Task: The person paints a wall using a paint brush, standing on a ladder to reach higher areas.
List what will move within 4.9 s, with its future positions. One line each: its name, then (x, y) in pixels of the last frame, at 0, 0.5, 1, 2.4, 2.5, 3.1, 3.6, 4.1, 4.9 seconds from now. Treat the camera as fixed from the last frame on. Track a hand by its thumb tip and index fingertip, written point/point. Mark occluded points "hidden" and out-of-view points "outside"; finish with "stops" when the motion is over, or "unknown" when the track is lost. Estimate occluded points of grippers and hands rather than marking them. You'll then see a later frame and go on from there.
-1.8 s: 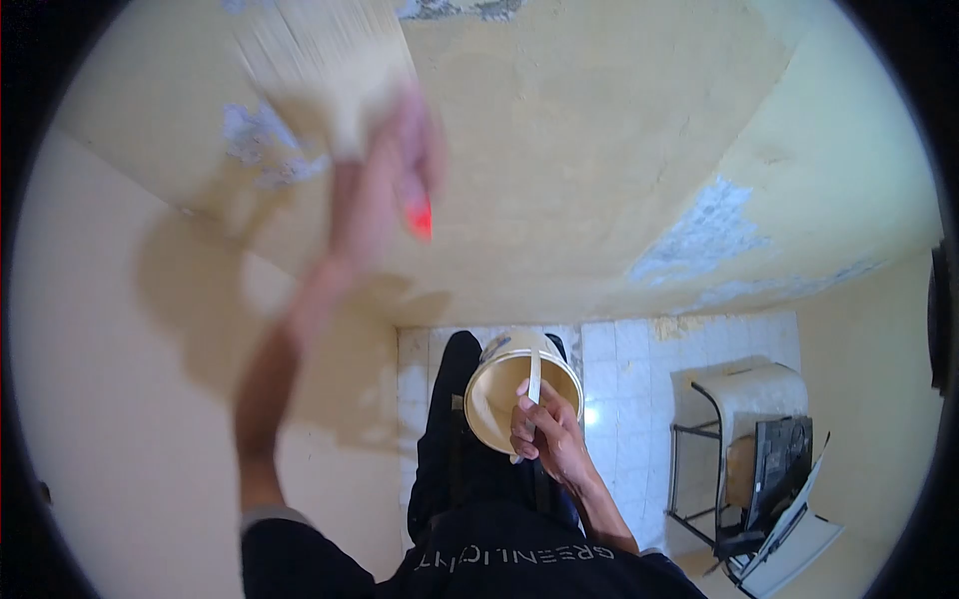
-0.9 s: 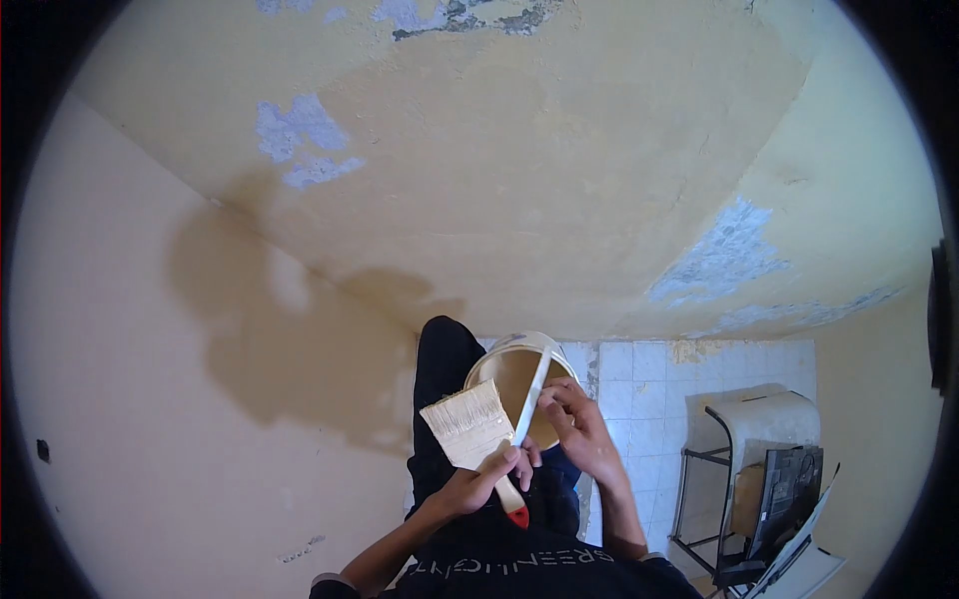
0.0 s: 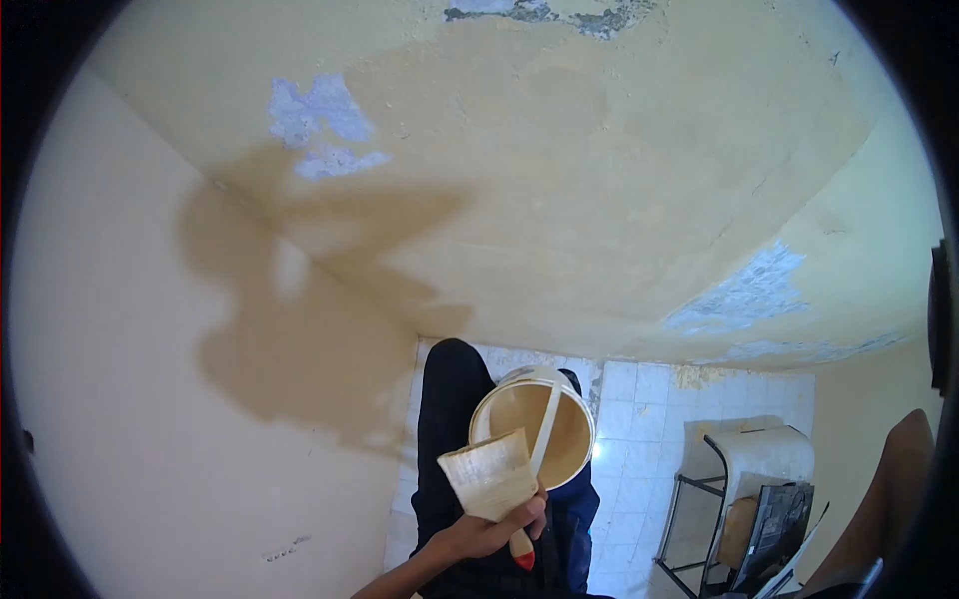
wide paint brush with red tip: (496, 490) (488, 476) (490, 478) (688, 466) (702, 461) (677, 401) (693, 413) (529, 497) (511, 473)
white paint bucket: (533, 428) (519, 426) (512, 429) (493, 487) (484, 492) (469, 495) (505, 487) (516, 479) (515, 479)
left hand: (540, 507)/(543, 497) (529, 488)/(541, 498) (526, 497)/(558, 465) (506, 519)/(493, 506) (494, 518)/(478, 515) (462, 538)/(445, 533) (530, 563)/(528, 550) (529, 577)/(528, 564) (529, 577)/(527, 564)

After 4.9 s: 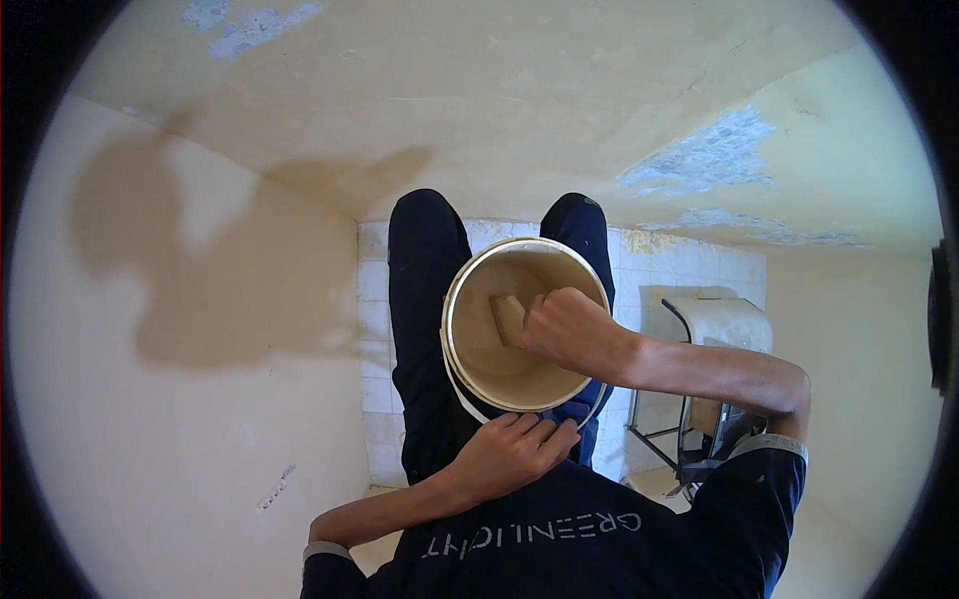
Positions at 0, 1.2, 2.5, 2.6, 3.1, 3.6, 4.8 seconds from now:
wide paint brush with red tip: (517, 320) (560, 319) (522, 321) (528, 318) (588, 307) (607, 186) hidden
left hand: (568, 446)/(563, 430) (569, 444)/(562, 427) (571, 443)/(562, 426) (571, 443)/(561, 426) (573, 441)/(565, 424) (585, 454)/(572, 441) (571, 454)/(558, 433)
right hand: (550, 332)/(556, 330) (617, 334)/(612, 315) (565, 333)/(562, 318) (579, 334)/(577, 309) (638, 315)/(642, 330) (664, 240)/(645, 258) unknown

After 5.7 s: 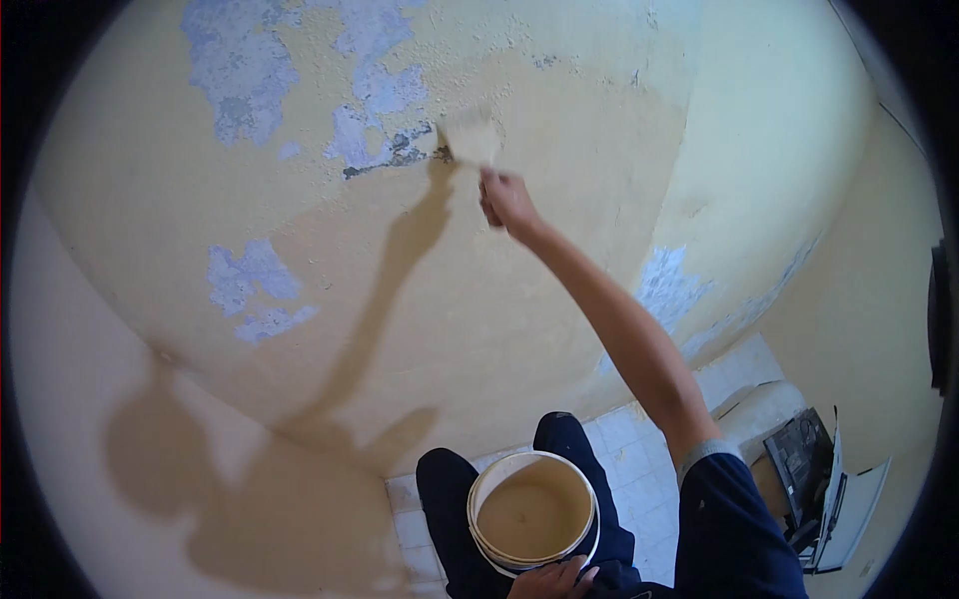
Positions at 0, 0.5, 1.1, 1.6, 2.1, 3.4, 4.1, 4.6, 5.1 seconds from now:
wide paint brush with red tip: (477, 144) (483, 95) (482, 139) (497, 143) (471, 158) (465, 162) (483, 116) (481, 119) (509, 110)
left hand: (595, 574)/(581, 566) (588, 578)/(576, 571) (588, 576)/(576, 567) (592, 574)/(578, 567) (589, 571)/(575, 563) (586, 575)/(573, 570) (583, 579)/(570, 576) stops
right hand: (483, 166)/(487, 193) (489, 114)/(491, 142) (490, 167)/(503, 181) (510, 174)/(520, 184) (482, 186)/(494, 195) (483, 184)/(496, 198) (498, 140)/(511, 153) (510, 151)/(518, 146) (535, 153)/(546, 153)

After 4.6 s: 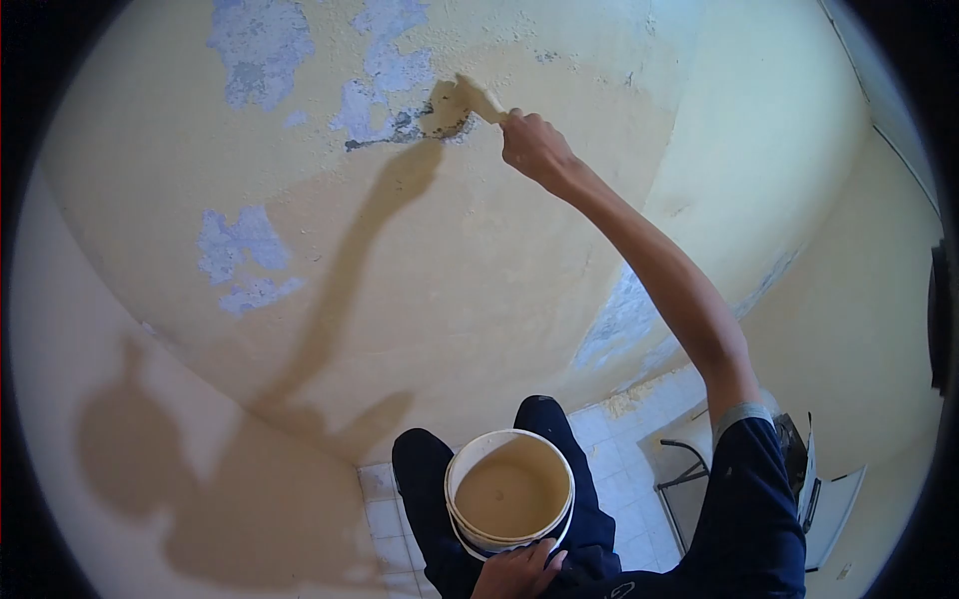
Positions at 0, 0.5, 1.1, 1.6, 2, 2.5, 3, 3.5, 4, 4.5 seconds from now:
wide paint brush with red tip: (484, 103) (511, 97) (501, 132) (514, 124) (499, 129) (500, 131) (516, 118) (506, 124) (499, 96) (493, 166)
right hand: (508, 134)/(516, 131) (532, 138)/(541, 140) (513, 158)/(521, 168) (517, 153)/(518, 172) (508, 161)/(512, 179) (505, 156)/(508, 175) (509, 147)/(509, 164) (504, 147)/(502, 167) (508, 116)/(505, 137) (512, 192)/(495, 216)

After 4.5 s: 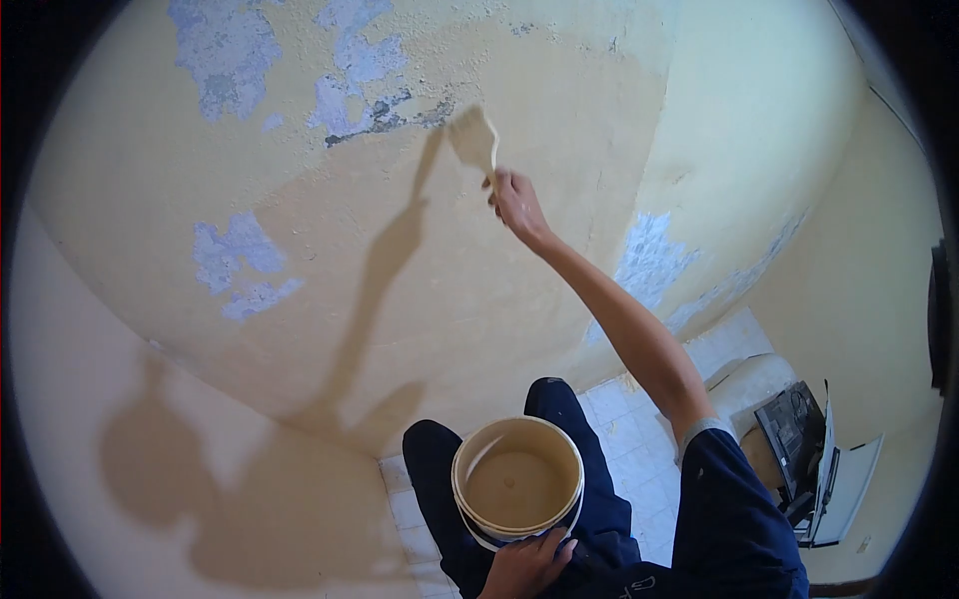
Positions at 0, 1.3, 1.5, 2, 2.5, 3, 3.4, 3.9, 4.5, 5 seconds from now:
wide paint brush with red tip: (478, 145) (464, 107) (449, 83) (439, 81) (447, 84) (460, 90) (453, 92) (471, 82) (474, 92) (478, 107)
right hand: (499, 169)/(485, 196) (470, 141)/(479, 143) (462, 116)/(468, 112) (472, 103)/(469, 90) (484, 102)/(477, 90) (491, 112)/(489, 102) (486, 119)/(481, 105) (499, 116)/(495, 100) (495, 134)/(497, 128) (498, 139)/(502, 141)

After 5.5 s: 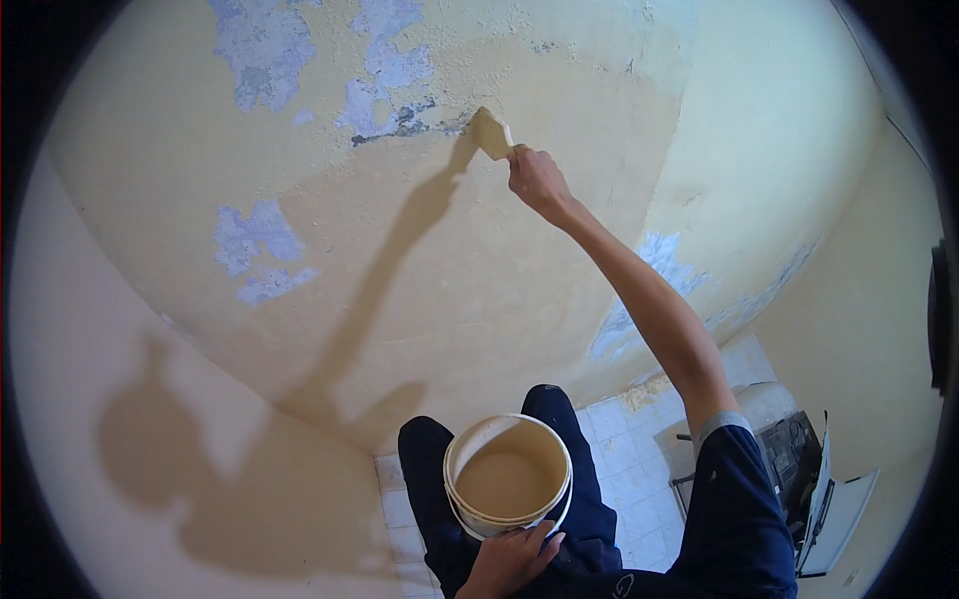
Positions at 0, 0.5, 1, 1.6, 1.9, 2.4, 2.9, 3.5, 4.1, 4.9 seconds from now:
wide paint brush with red tip: (494, 138) (495, 183) (526, 364) (519, 373) (514, 371) (560, 349) (510, 481) (499, 485) stops
left hand: (564, 540)/(553, 529) (568, 539)/(554, 530) (574, 539)/(563, 530) (569, 537)/(559, 508) (554, 541)/(551, 505) (543, 546)/(542, 514) (539, 546)/(543, 515) (543, 551)/(545, 523) (540, 546)/(543, 516) (541, 543)/(544, 512)
right hand: (512, 157)/(517, 162) (514, 202)/(515, 203) (529, 389)/(533, 398) (525, 396)/(527, 395) (521, 396)/(527, 399) (573, 372)/(579, 358) (549, 481)/(543, 477) (537, 491)/(529, 486) (538, 474)/(527, 455) (529, 481)/(502, 463)

